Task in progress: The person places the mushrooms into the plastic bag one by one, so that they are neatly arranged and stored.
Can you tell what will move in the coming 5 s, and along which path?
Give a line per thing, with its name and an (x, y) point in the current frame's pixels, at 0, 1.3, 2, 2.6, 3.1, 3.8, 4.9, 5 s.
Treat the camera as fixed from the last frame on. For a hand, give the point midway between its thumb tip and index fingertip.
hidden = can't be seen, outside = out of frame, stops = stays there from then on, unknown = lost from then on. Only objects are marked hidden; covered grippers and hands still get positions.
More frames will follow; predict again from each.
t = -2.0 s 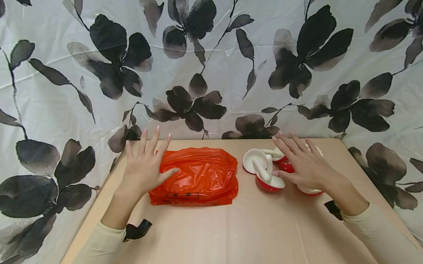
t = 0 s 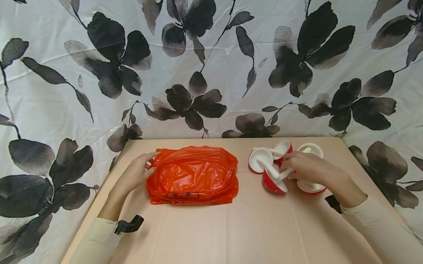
red-capped toy mushroom: (276, 180) (286, 189) (270, 177) (262, 174) (259, 172) (247, 166) (226, 162) (224, 161)
right hand: (285, 179) (291, 186) (277, 171) (271, 170) (269, 170) (254, 164) (234, 159) (232, 158)

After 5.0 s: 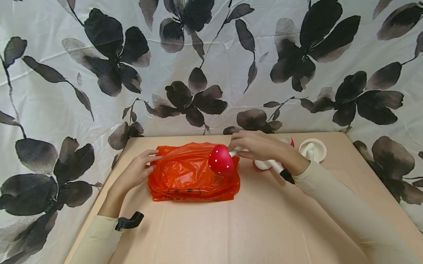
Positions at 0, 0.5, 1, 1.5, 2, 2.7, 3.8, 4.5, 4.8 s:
red-capped toy mushroom: (224, 158) (212, 155) (200, 156) (186, 159) (189, 153) (186, 161) (185, 168) (179, 170) (176, 167)
right hand: (233, 155) (219, 152) (208, 154) (196, 161) (190, 164) (185, 169) (184, 172) (178, 177) (176, 175)

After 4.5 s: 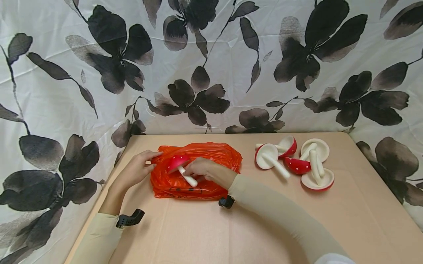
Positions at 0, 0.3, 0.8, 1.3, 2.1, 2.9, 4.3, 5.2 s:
red-capped toy mushroom: (181, 169) (178, 166) (179, 158) (176, 160) (177, 163) stops
right hand: (180, 175) (178, 173) (176, 165) (174, 167) (183, 169) (202, 155) (254, 153) (269, 160)

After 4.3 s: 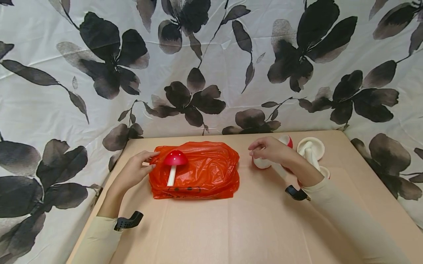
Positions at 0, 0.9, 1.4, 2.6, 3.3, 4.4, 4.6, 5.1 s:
red-capped toy mushroom: (264, 162) (266, 160) (266, 160) (258, 153) (243, 147) (210, 145) (207, 147) (202, 150)
right hand: (249, 152) (265, 159) (267, 162) (258, 153) (243, 146) (208, 145) (205, 147) (200, 151)

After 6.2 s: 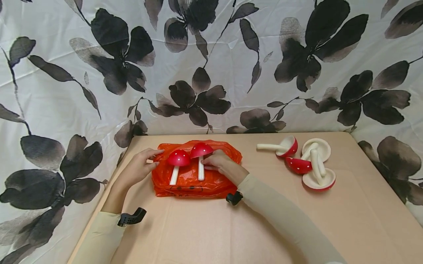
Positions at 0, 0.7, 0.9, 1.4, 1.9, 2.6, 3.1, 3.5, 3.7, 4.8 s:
red-capped toy mushroom: (283, 147) (283, 147) (283, 147) (283, 147) (283, 147) (283, 147) (284, 147) (279, 145) (273, 144) (239, 142)
right hand: (200, 159) (205, 159) (207, 157) (212, 154) (230, 148) (256, 149) (269, 147) (269, 147) (268, 145) (242, 142)

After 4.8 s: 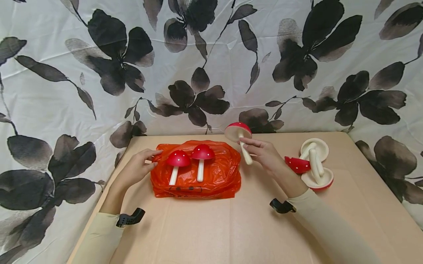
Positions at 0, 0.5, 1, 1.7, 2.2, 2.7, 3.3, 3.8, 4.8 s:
red-capped toy mushroom: (240, 139) (224, 141) (222, 143) (220, 152) (222, 153) (222, 153) (222, 153) (225, 152) (222, 155)
right hand: (242, 141) (228, 148) (222, 148) (217, 155) (220, 158) (220, 156) (219, 154) (228, 147) (224, 149)

